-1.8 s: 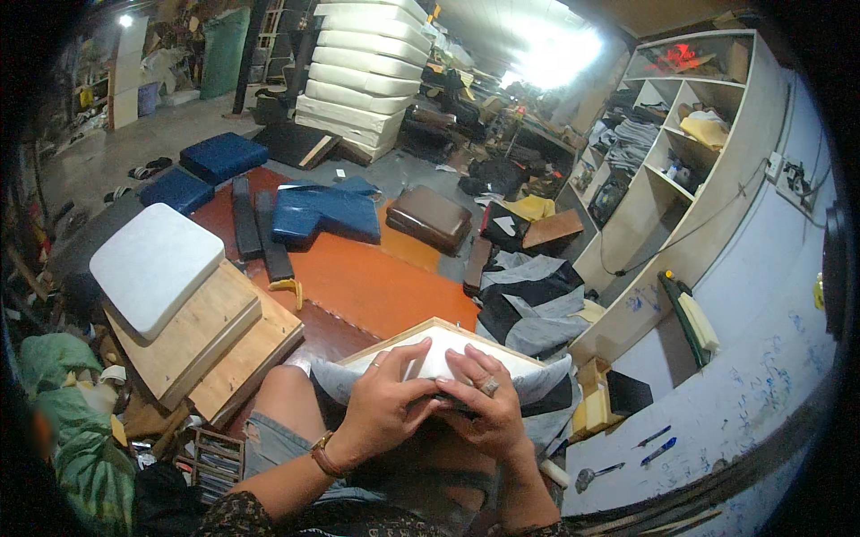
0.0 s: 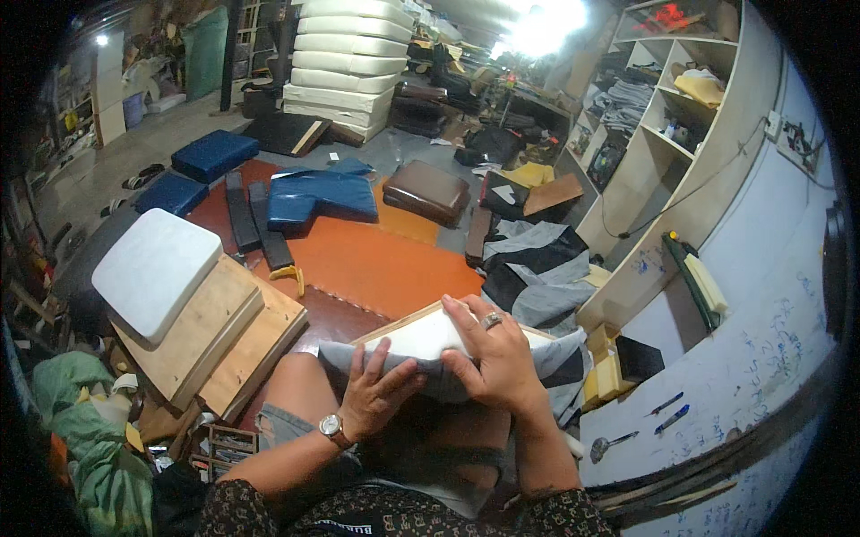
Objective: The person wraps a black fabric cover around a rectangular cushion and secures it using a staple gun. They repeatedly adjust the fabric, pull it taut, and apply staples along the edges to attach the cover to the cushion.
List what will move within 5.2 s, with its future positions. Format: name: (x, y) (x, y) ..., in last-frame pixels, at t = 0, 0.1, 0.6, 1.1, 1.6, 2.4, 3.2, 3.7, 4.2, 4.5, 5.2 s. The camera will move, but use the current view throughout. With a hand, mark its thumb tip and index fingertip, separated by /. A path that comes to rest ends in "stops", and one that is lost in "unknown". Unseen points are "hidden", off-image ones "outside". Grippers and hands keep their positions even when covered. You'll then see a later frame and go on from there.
rectangular cushion with black cover: (441, 383) (440, 381) (445, 373) (452, 370) (460, 368) (413, 356) (370, 351) (372, 334) (371, 343) stops
left hand: (415, 399)/(423, 379) (410, 393)/(422, 375) (429, 371)/(441, 349) (438, 364)/(448, 344) (438, 343)/(443, 329) (355, 287)/(358, 277) (298, 282)/(309, 284) (298, 270)/(313, 283) (295, 274)/(312, 286) (295, 277)/(311, 290) (285, 283)/(299, 292)
right hand: (444, 354)/(451, 300) (445, 352)/(452, 298) (446, 342)/(448, 287) (487, 366)/(489, 344) (492, 325)/(485, 284) (398, 284)/(403, 280) (322, 276)/(339, 280) (304, 341)/(302, 306) (306, 341)/(302, 325) (295, 340)/(295, 331) (291, 351)/(294, 338)

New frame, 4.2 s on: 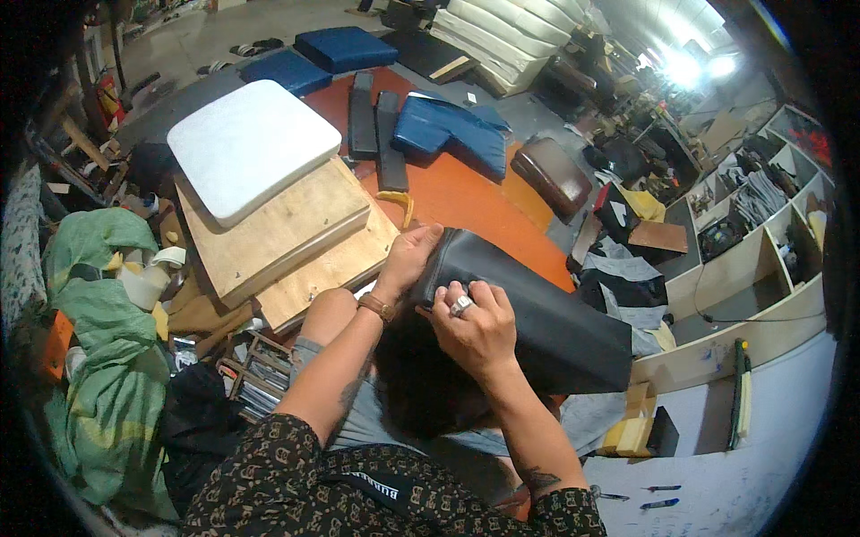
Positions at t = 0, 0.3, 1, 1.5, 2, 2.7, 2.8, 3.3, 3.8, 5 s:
rectangular cushion with black cover: (497, 338) (498, 340) (503, 346) (502, 337) (502, 340) (501, 345) (503, 343) (498, 342) (493, 356) (494, 347)
left hand: (436, 225)/(447, 244) (434, 228)/(443, 247) (424, 233)/(431, 245) (459, 306)/(426, 258) (441, 312)/(422, 268) (458, 337)/(421, 263) (460, 338)/(417, 263) (407, 279)/(420, 250) (416, 291)/(425, 286) (420, 238)/(433, 248)
right hand: (433, 311)/(440, 296) (427, 310)/(435, 303) (419, 322)/(430, 310) (489, 276)/(496, 259) (454, 253)/(457, 239) (451, 258)/(453, 246) (450, 259)/(452, 249) (446, 249)/(447, 246) (443, 286)/(448, 288) (422, 305)/(423, 273)

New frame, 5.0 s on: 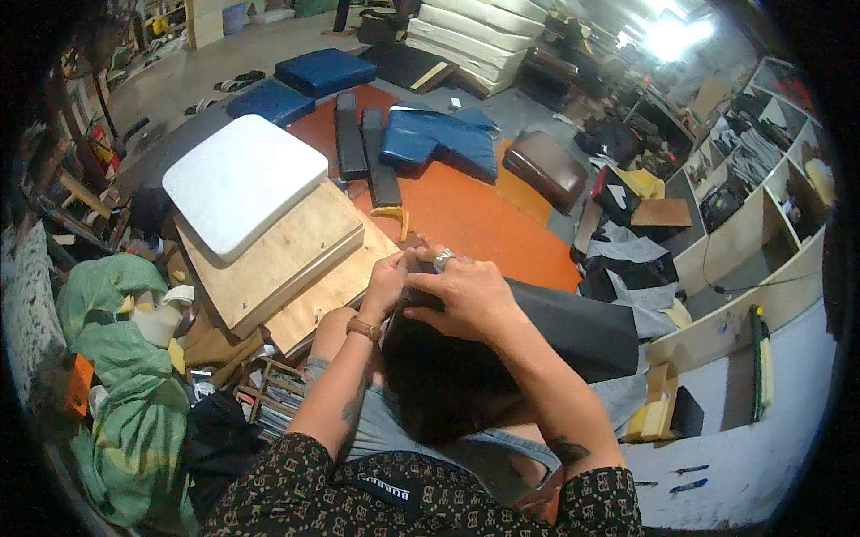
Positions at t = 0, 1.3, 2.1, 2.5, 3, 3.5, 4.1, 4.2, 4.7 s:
rectangular cushion with black cover: (494, 346) (526, 344) (553, 306) (551, 291) (525, 348) (555, 372) (541, 328) (541, 332) (574, 384)
left hand: (410, 249)/(426, 256) (377, 252)/(413, 276) (455, 426)/(454, 414) (451, 377)/(446, 367) (402, 270)/(408, 264) (502, 297)/(499, 271) (466, 211)/(469, 227) (479, 219)/(478, 232) (596, 347)/(576, 333)
right hand: (415, 314)/(413, 283) (652, 378)/(632, 379) (651, 322)/(655, 316) (634, 349)/(655, 328) (617, 402)/(613, 390) (643, 399)/(627, 407) (650, 359)/(638, 370) (649, 374)/(635, 382) (612, 453)/(587, 444)

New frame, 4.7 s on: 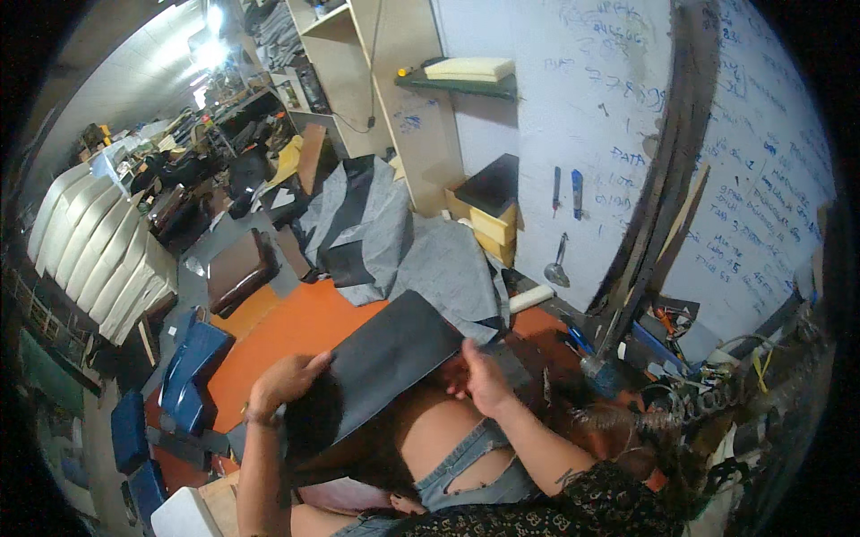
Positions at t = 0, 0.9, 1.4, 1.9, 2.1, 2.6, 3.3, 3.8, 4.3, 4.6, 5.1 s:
rectangular cushion with black cover: (360, 387) (363, 392) (350, 403) (336, 390) (338, 380) (316, 343) (335, 380) (369, 418) (364, 429) (367, 426) (369, 412)
teal cordless drill: (601, 376) (601, 376) (601, 376) (565, 334) (562, 311) stops
left hand: (327, 356)/(318, 365) (447, 338)/(421, 300) (436, 331)/(413, 284) (424, 317)/(392, 273) (420, 310)/(387, 268) (394, 288)/(358, 256) (370, 330)/(343, 306) (326, 438)/(283, 415) (270, 439)/(270, 443) (269, 434)/(264, 434) (258, 429)/(262, 443)
right hand: (472, 337)/(453, 364) (453, 348)/(450, 372) (580, 383)/(595, 346) (564, 315)/(579, 291) (562, 299)/(580, 280) (562, 292)/(580, 279) (561, 302)/(579, 271) (413, 339)/(426, 298) (389, 376)/(395, 348) (393, 378)/(398, 350) (569, 464)/(566, 452)

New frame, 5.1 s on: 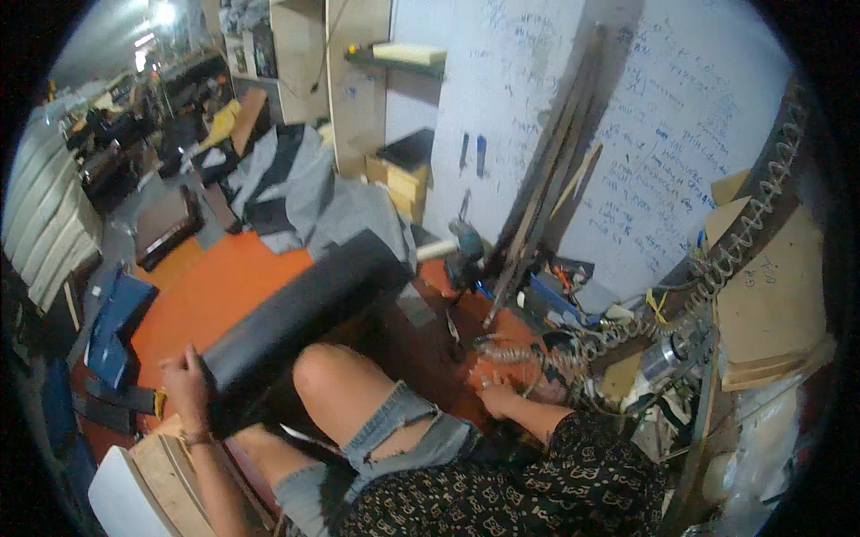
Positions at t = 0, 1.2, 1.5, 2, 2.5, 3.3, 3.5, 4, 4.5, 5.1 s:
rectangular cushion with black cover: (296, 329) (274, 318) (279, 320) (279, 319) (283, 319) (283, 339) (291, 353) stops
yellow pneumatic staple gun: (500, 400) (500, 400) (504, 405) (508, 421) (445, 354) hidden hidden hidden hidden hidden
left hand: (193, 343)/(194, 362) (153, 318)/(155, 326) (155, 315)/(156, 321) (158, 315)/(160, 322) (161, 316)/(167, 333) (190, 335)/(186, 341) (199, 347)/(195, 350) (203, 353)/(200, 353) stops
right hand: (484, 401)/(480, 390) (508, 311)/(517, 312) (508, 422)/(503, 399) (519, 443)/(520, 417) (456, 381)/(456, 357) (314, 229)/(320, 217) (329, 236)/(335, 230) (335, 240)/(342, 237) stops

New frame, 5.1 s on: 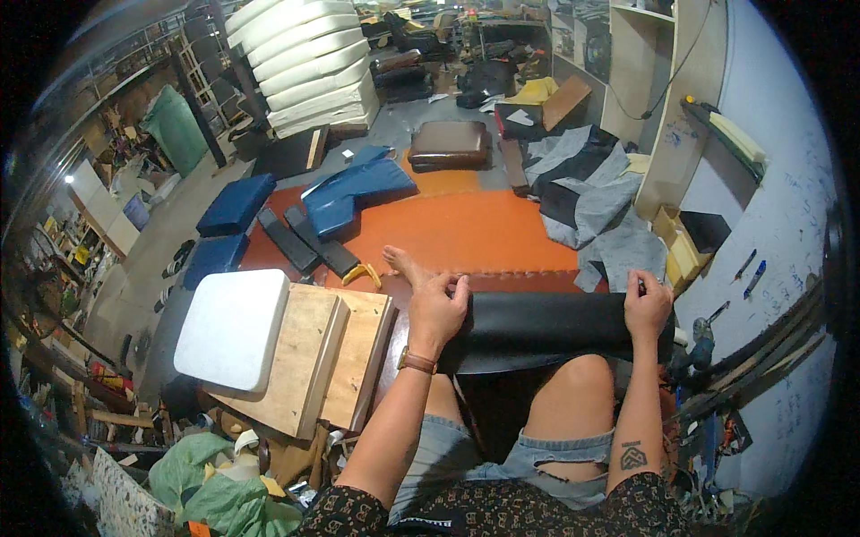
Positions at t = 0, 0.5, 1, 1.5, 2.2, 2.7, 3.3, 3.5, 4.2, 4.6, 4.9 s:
rectangular cushion with black cover: (540, 338) (540, 340) (540, 334) (538, 324) (551, 337) stops
left hand: (463, 278)/(456, 280) (462, 278)/(455, 280) (464, 274)/(457, 281) (461, 265)/(447, 277) (520, 308)/(512, 284) (529, 305)/(511, 280) (533, 337)/(524, 293) (526, 338)/(521, 292) (537, 330)/(526, 286) (533, 332)/(524, 287) (554, 371)/(572, 320)
right hand: (632, 273)/(635, 276) (631, 273)/(634, 276) (629, 267)/(632, 273) (622, 258)/(626, 252) (642, 271)/(645, 267) (638, 271)/(641, 271) stops

